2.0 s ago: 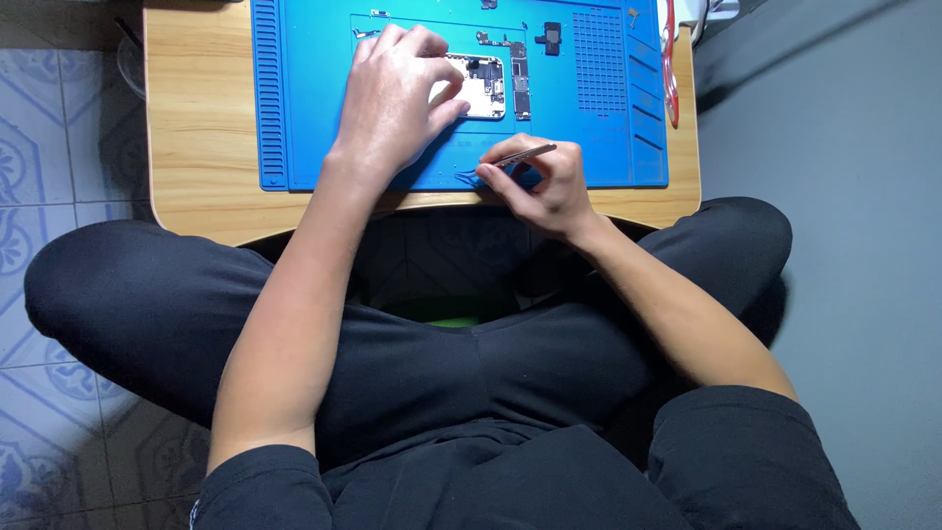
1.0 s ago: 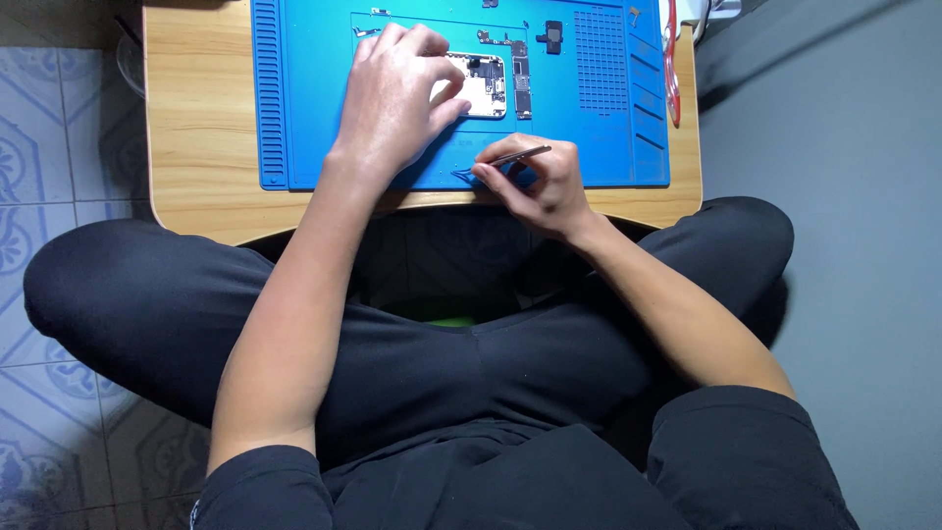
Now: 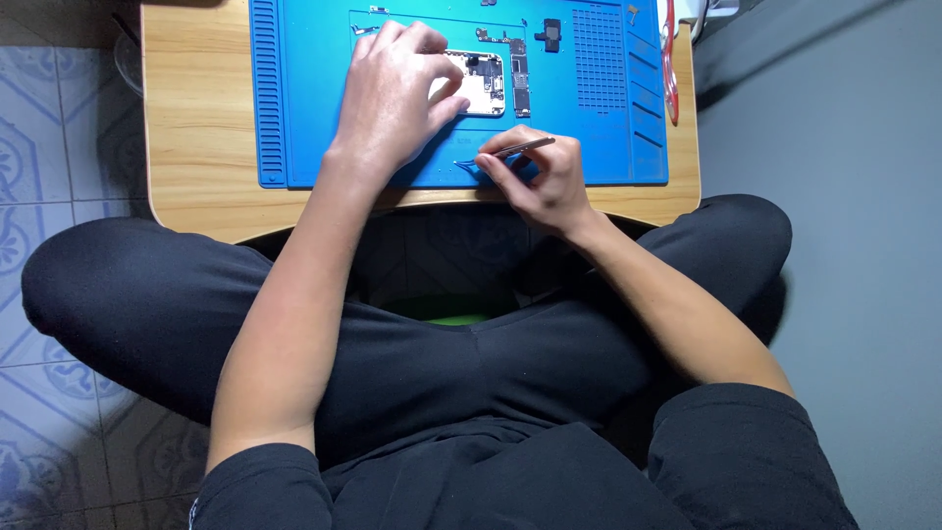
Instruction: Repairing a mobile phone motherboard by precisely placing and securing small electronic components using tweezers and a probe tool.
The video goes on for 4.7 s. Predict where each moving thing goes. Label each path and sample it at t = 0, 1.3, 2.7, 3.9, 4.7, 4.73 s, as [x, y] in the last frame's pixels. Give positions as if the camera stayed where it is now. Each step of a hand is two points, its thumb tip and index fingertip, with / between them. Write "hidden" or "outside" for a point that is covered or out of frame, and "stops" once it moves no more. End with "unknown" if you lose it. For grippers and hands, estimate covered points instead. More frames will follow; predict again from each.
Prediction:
metal curved tweezers: [509, 152] [507, 153] hidden [627, 31] stops
blue precision screwdriver: hidden hidden hidden outside [561, 57] [560, 70]
left hand: [462, 95]/[451, 84] [464, 95]/[454, 83] [487, 117]/[483, 94] [475, 126]/[469, 102] [485, 121]/[490, 95] [484, 123]/[490, 95]
right hand: [480, 160]/[480, 154] [478, 162]/[479, 156] [621, 45]/[620, 17] outside [546, 70]/[577, 28] [542, 77]/[570, 44]

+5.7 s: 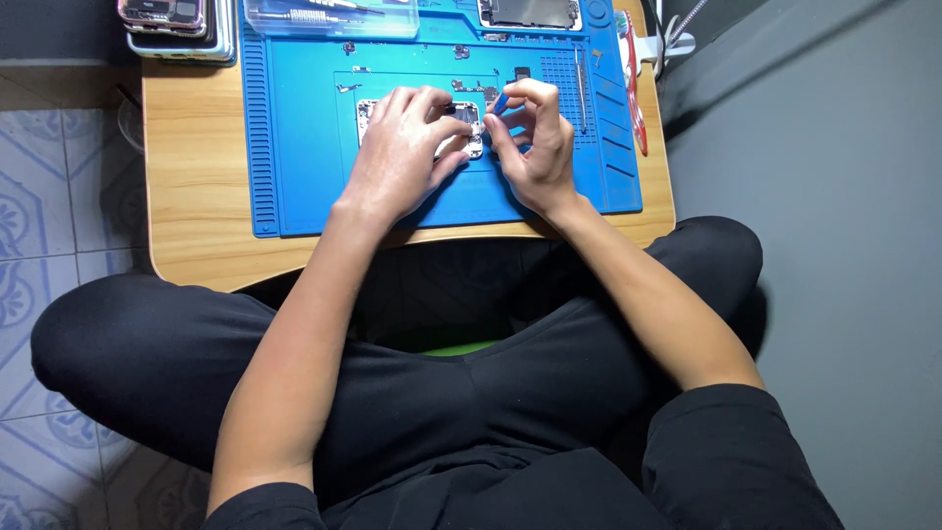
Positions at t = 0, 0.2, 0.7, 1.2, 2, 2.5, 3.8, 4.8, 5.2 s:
right hand: [487, 119]/[509, 87] [487, 118]/[510, 87] [486, 117]/[508, 87] [483, 119]/[505, 88] [476, 117]/[490, 100] [481, 103]/[494, 99] [488, 98]/[485, 69] [493, 104]/[480, 71] [497, 108]/[481, 70]

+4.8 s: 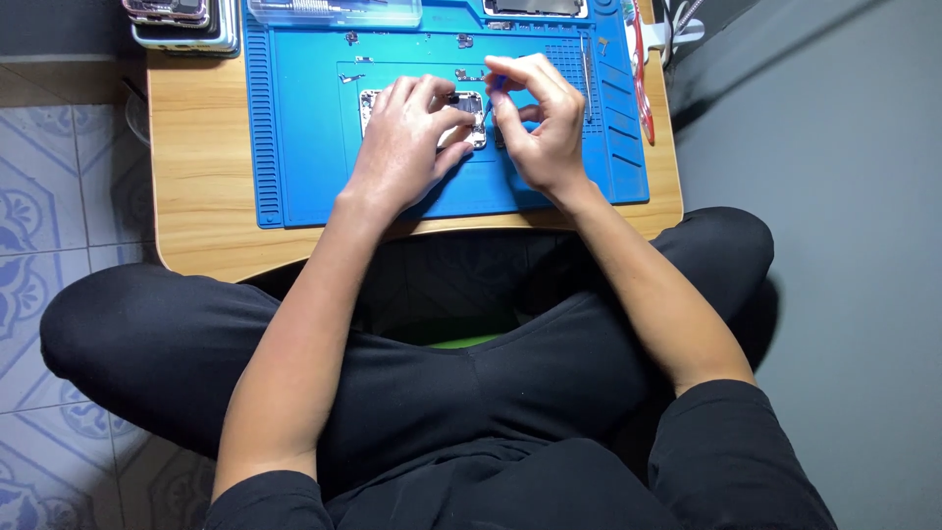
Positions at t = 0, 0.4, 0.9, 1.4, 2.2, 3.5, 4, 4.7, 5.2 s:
metal curved tweezers: [584, 77] [584, 77] [584, 77] [584, 77] [584, 77] [580, 97] [588, 82] [594, 41] [578, 58]
blue precision screwdriver: [497, 87] [499, 89] [516, 80] [521, 82] [431, 3] outside stops
left hand: [466, 143]/[465, 120] [467, 143]/[466, 119] [469, 144]/[460, 137] [481, 127]/[480, 122] [476, 134]/[478, 131] [469, 120]/[471, 116] [478, 114]/[473, 112] [489, 118]/[483, 119] [491, 117]/[482, 121]
right hand: [496, 95]/[483, 60] [500, 99]/[484, 60] [510, 88]/[519, 38] [515, 88]/[533, 44] [431, 11]/[430, 2] [582, 63]/[590, 60] [591, 54]/[576, 55] [557, 70]/[566, 62] [543, 82]/[545, 72]

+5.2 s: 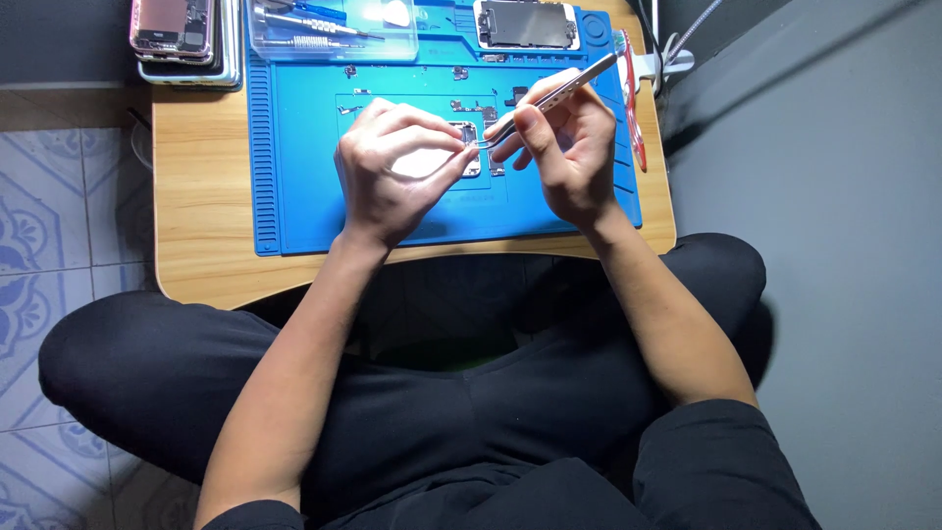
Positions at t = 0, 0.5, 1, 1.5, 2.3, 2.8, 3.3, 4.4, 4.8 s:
metal curved tweezers: [548, 102] [537, 110] [535, 110] [470, 202] [466, 210] [498, 185] [564, 102] [569, 110] [571, 113]
left hand: [473, 148]/[464, 152] [475, 152]/[470, 151] [471, 149]/[468, 144] [431, 152]/[423, 136] [435, 157]/[425, 145] [436, 160]/[427, 147] [452, 166]/[442, 151] [449, 164]/[450, 140] [444, 170]/[446, 147]
right hand: [522, 116]/[525, 106] [505, 125]/[510, 110] [502, 125]/[510, 109] [444, 212]/[450, 205] [441, 219]/[445, 212] [460, 189]/[466, 186] [557, 98]/[547, 83] [521, 63]/[522, 53] [343, 24]/[349, 21]

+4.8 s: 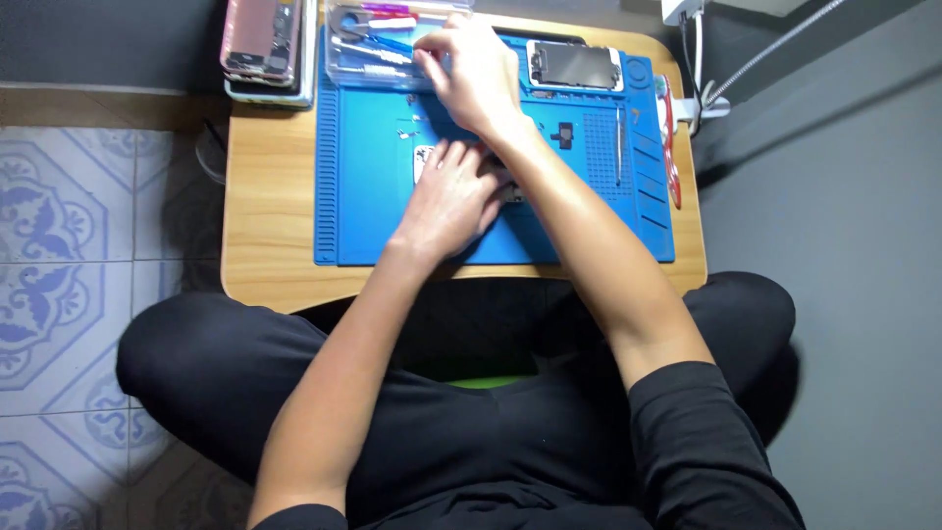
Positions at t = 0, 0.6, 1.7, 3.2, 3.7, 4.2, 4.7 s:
blue precision screwdriver: [395, 46] [472, 58] [594, 136] [545, 150] [539, 156] stops
left hand: [499, 195]/[501, 173] [501, 198]/[498, 177] [505, 196]/[509, 170] [502, 174]/[503, 154] [365, 50]/[346, 44] [382, 46]/[353, 27] [401, 41]/[359, 17]
right hand: [418, 53]/[424, 50] [465, 54]/[467, 45] [577, 150]/[609, 113] [531, 158]/[557, 132] [524, 163]/[548, 138] stops

